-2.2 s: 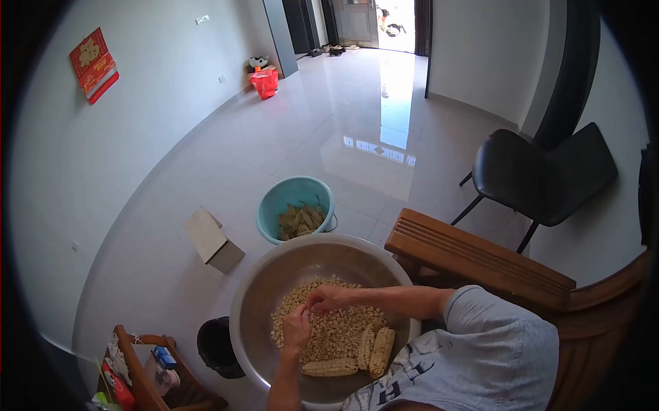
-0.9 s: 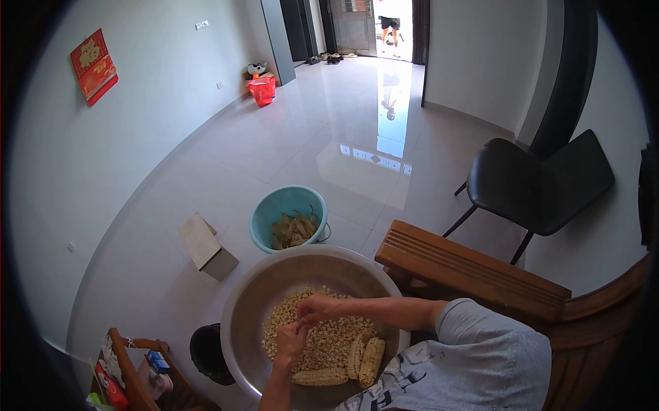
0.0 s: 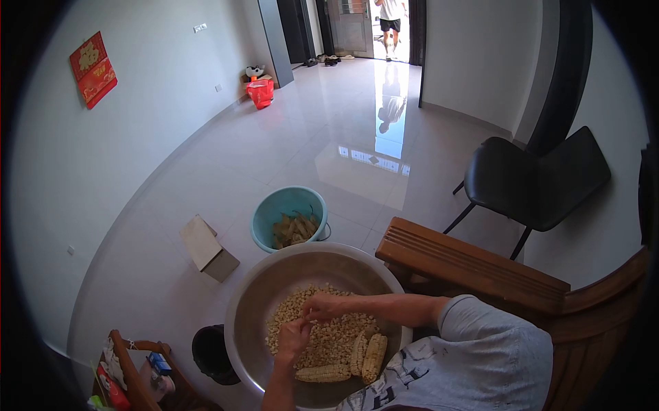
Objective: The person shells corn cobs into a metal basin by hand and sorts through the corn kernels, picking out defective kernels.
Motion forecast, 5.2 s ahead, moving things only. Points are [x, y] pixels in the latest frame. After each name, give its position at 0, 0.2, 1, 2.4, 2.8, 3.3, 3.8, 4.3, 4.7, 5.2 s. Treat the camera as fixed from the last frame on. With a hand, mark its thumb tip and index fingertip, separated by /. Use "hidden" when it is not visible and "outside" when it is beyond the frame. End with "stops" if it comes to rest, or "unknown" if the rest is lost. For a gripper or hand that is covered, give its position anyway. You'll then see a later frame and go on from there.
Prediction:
pile of loose corn kernels: [327, 337] [327, 337] [321, 326] [309, 329] [313, 327] [313, 320] [314, 327] [307, 326] [306, 324] [318, 333]
left hand: [310, 324]/[309, 322] [304, 323]/[300, 317] [305, 329]/[305, 328] [293, 331]/[290, 326] [284, 324]/[281, 321] [287, 325]/[283, 321] [287, 339]/[277, 331] [278, 329]/[274, 325] [294, 349]/[296, 344] [298, 334]/[298, 333]
right hand: [308, 319]/[308, 318] [308, 318]/[306, 315] [324, 317]/[320, 315] [341, 319]/[347, 318] [328, 303]/[326, 302] [331, 348]/[316, 350] [330, 300]/[331, 296] [330, 350]/[325, 351] [324, 339]/[314, 335] [316, 329]/[309, 328]

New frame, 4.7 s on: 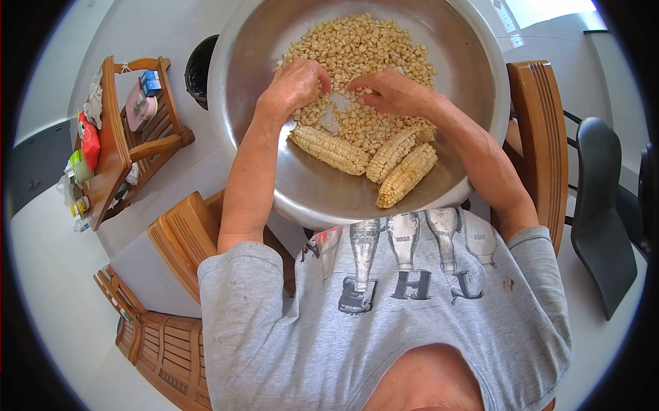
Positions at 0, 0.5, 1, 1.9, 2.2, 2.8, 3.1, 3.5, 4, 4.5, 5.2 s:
few defective corn kernels: hidden [338, 76] [338, 73] [337, 68] [341, 67] [347, 54] hidden hidden hidden hidden hidden
pile of loose corn kernels: [356, 68] [365, 90] [359, 63] [359, 93] [359, 93] [359, 93] [353, 69] [349, 78] [353, 71] [350, 73] [357, 75]
left hand: [313, 93]/[321, 87] [337, 74]/[337, 74] [322, 38]/[322, 36] [328, 57]/[332, 55] [337, 66]/[340, 62] [340, 47]/[348, 45] [306, 29]/[316, 25] [301, 26]/[310, 21] [309, 31]/[319, 24] [308, 31]/[319, 26] [304, 28]/[313, 21]
right hand: [364, 103]/[354, 90] [366, 83]/[355, 76] [338, 106]/[325, 96] [347, 62]/[339, 62] [348, 61]/[342, 65] [351, 50]/[351, 50] [344, 113]/[342, 109] [378, 107]/[377, 105] [364, 115]/[352, 106] [372, 110]/[365, 106] [386, 103]/[373, 95]

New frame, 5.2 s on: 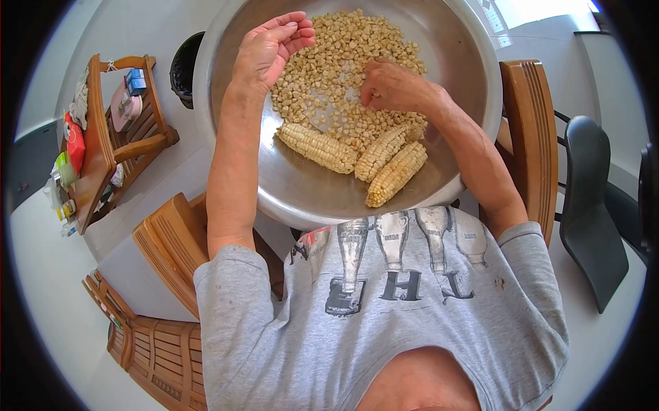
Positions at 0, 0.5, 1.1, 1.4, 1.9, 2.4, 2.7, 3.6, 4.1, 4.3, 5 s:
few defective corn kernels: hidden hidden [293, 30] hidden hidden hidden hidden [303, 28] [343, 47] [348, 50] [299, 28]
pile of loose corn kernels: [346, 72] [343, 70] [347, 78] [343, 72] [346, 71] [342, 70] [344, 66] [339, 71] [350, 92] [350, 92] [347, 72]
left hand: [293, 23]/[302, 15] [292, 20]/[303, 16] [289, 23]/[300, 16] [296, 25]/[306, 17] [295, 22]/[305, 17] [292, 21]/[301, 14] [294, 22]/[304, 15] [299, 23]/[308, 16] [335, 41]/[346, 43] [342, 47]/[349, 48] [293, 21]/[306, 16]
right hand: [376, 100]/[362, 92] [372, 92]/[355, 89] [382, 67]/[384, 66] [371, 94]/[371, 92] [384, 90]/[382, 91] [370, 81]/[357, 72] [356, 94]/[342, 91] [355, 82]/[353, 82] [354, 47]/[353, 53] [351, 47]/[351, 52] [378, 95]/[370, 94]

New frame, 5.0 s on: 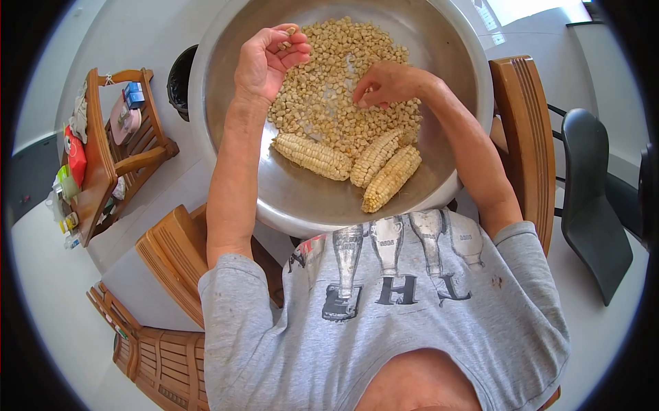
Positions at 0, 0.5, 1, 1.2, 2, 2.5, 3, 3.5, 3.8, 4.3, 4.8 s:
few defective corn kernels: [287, 40] [265, 40] [277, 41] hidden hidden hidden hidden hidden hidden hidden hidden
pile of loose corn kernels: [338, 80] [331, 80] [337, 84] [337, 85] [333, 85] [357, 76] [352, 84] [354, 74] [354, 70] [338, 71] [348, 82]
left hand: [281, 33]/[294, 28] [257, 31]/[267, 25] [271, 35]/[278, 26] [273, 34]/[280, 26] [279, 35]/[286, 28] [276, 38]/[283, 28] [296, 43]/[303, 34] [306, 46]/[315, 36] [318, 63]/[327, 53] [292, 52]/[303, 47] [288, 47]/[301, 42]
right hand: [369, 101]/[361, 100] [348, 113]/[347, 109] [367, 83]/[366, 86] [367, 71]/[366, 73] [343, 88]/[332, 81] [319, 120]/[307, 109] [332, 152]/[329, 150] [353, 143]/[350, 138] [339, 119]/[340, 117] [367, 109]/[356, 102] [375, 54]/[371, 49]

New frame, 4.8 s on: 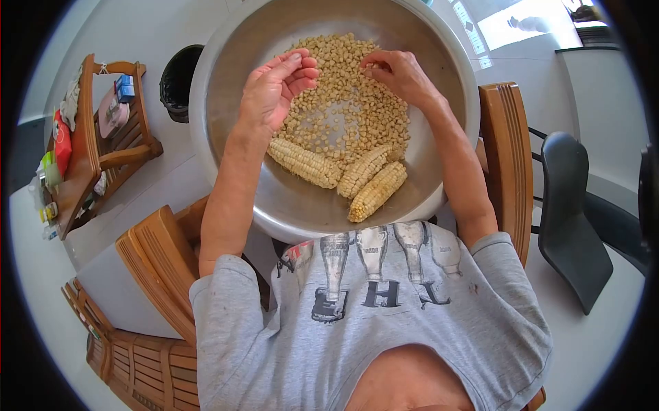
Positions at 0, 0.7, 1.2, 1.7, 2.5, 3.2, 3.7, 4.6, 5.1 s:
pale corn cob: [305, 163] [305, 163] [305, 163] [305, 163] [305, 163] [305, 163] [305, 163] [378, 81] [382, 86]
pile of loose corn kernels: [342, 97] [338, 96] [330, 103] [330, 103] [330, 103] [330, 103] [330, 103] [330, 103] [312, 101]
left hand: [294, 57]/[306, 53] [284, 53]/[301, 53] [299, 63]/[326, 66] [300, 67]/[325, 74] [306, 69]/[329, 72] [411, 231]/[435, 210] [398, 221]/[425, 208] [396, 225]/[421, 220] [399, 221]/[422, 218]
right hand: [372, 72]/[369, 67] [369, 111]/[367, 108] [326, 89]/[317, 73] [333, 93]/[325, 82] [331, 89]/[334, 81] [427, 14]/[414, 13] outside [375, 85]/[370, 51] [315, 134]/[317, 131]

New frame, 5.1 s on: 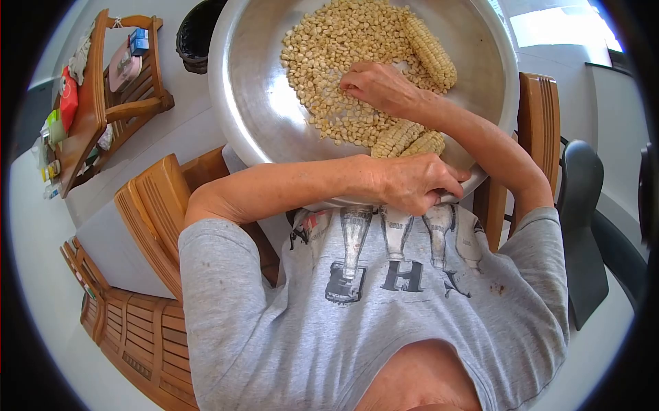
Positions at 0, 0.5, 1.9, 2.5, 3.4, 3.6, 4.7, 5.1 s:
pile of loose corn kernels: [342, 62] [346, 55] [343, 58] [356, 48] [360, 46] [358, 60] [350, 66] [350, 65]
left hand: [433, 197]/[457, 198] [439, 190]/[462, 192] [307, 8]/outside [307, 6]/outside [308, 6]/outside stops
right hand: [349, 92]/[352, 89] [350, 90]/[349, 85] [359, 77]/[354, 70] [341, 99]/[335, 92] [339, 92]/[337, 88] [358, 116]/[358, 115] [371, 102]/[368, 101] [360, 87]/[347, 83]

